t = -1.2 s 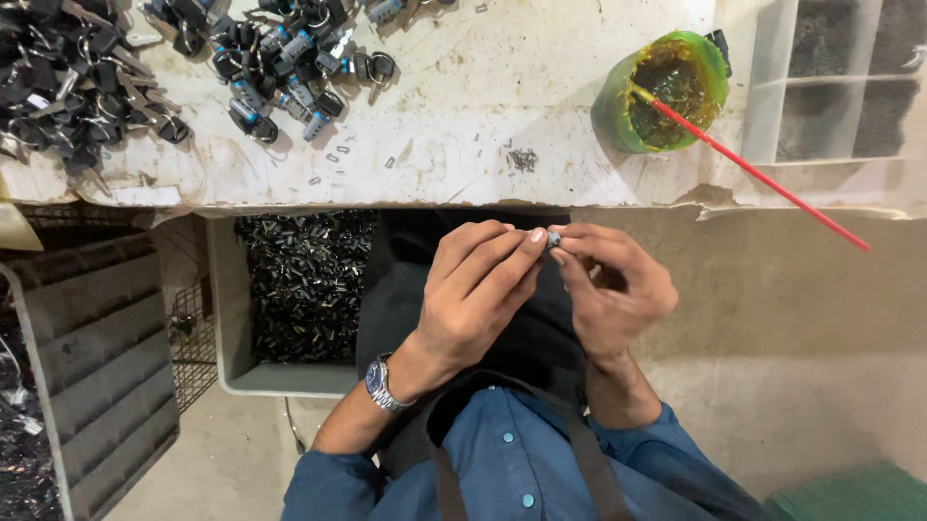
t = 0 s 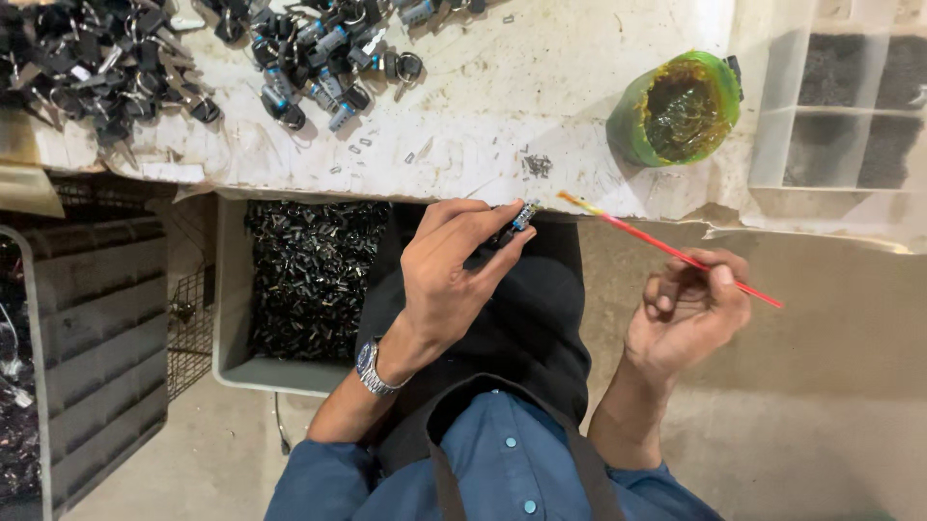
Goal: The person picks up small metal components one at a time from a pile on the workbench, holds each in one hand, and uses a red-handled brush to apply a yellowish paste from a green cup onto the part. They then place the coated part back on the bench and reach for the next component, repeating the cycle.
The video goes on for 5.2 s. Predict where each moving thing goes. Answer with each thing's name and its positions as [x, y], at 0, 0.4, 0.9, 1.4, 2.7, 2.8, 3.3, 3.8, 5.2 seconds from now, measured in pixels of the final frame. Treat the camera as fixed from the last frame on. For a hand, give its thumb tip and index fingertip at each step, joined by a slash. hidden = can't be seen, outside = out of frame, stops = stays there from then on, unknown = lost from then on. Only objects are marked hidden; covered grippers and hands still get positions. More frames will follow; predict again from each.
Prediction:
red-handled brush: [671, 250] [758, 214] [746, 201] [746, 201] [757, 213] [765, 229] [652, 251] [746, 233] [734, 209]
grey and blue lock cylinder with key: [520, 220] [433, 225] hidden hidden hidden hidden hidden hidden hidden
grey and blue lock cylinder with key: hidden hidden hidden [430, 205] [521, 221] [529, 224] [520, 217] [491, 225] hidden
left hand: [522, 234]/[513, 204] [443, 237]/[425, 213] [382, 95]/[387, 63] [459, 214]/[447, 184] [511, 232]/[515, 198] [523, 237]/[522, 206] [522, 236]/[511, 207] [488, 243]/[474, 215] [459, 231]/[458, 196]
right hand: [728, 276]/[704, 263] [800, 253]/[763, 240] [567, 228]/[572, 215] [544, 233]/[550, 223] [807, 253]/[781, 222] [818, 275]/[787, 248] [723, 278]/[702, 262] [810, 279]/[780, 254] [526, 188]/[527, 176]

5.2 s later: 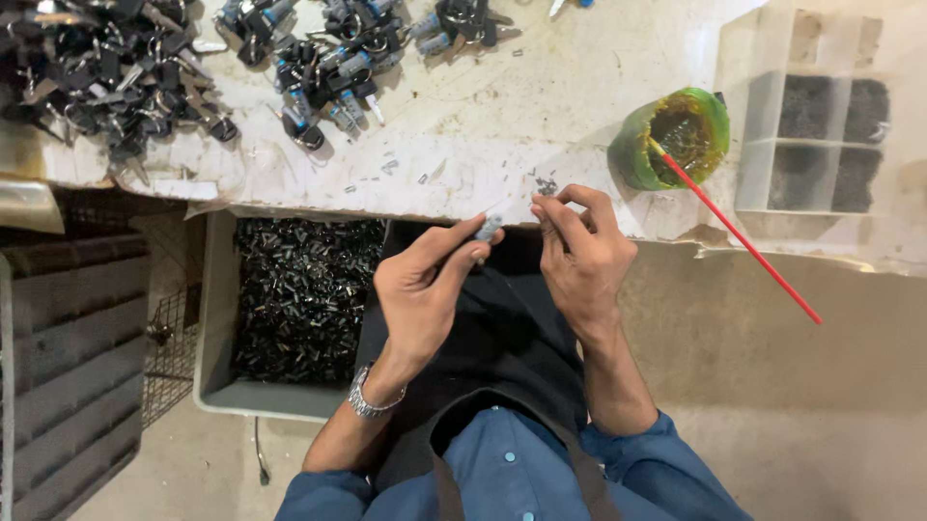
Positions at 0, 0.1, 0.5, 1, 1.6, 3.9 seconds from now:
red-handled brush: [734, 232] [734, 232] [734, 232] [734, 232] [720, 254] [772, 230]
grey and blue lock cylinder with key: [488, 230] [492, 226] [527, 248] [539, 253] [533, 244] hidden
left hand: [478, 248]/[476, 215] [487, 249]/[481, 214] [522, 265]/[515, 232] [527, 270]/[528, 248] [531, 260]/[525, 231] unknown
right hand: [537, 209]/[540, 198] [539, 205]/[542, 195] [547, 246]/[553, 238] [553, 256]/[569, 249] [773, 283]/[738, 268] [609, 298]/[586, 294]

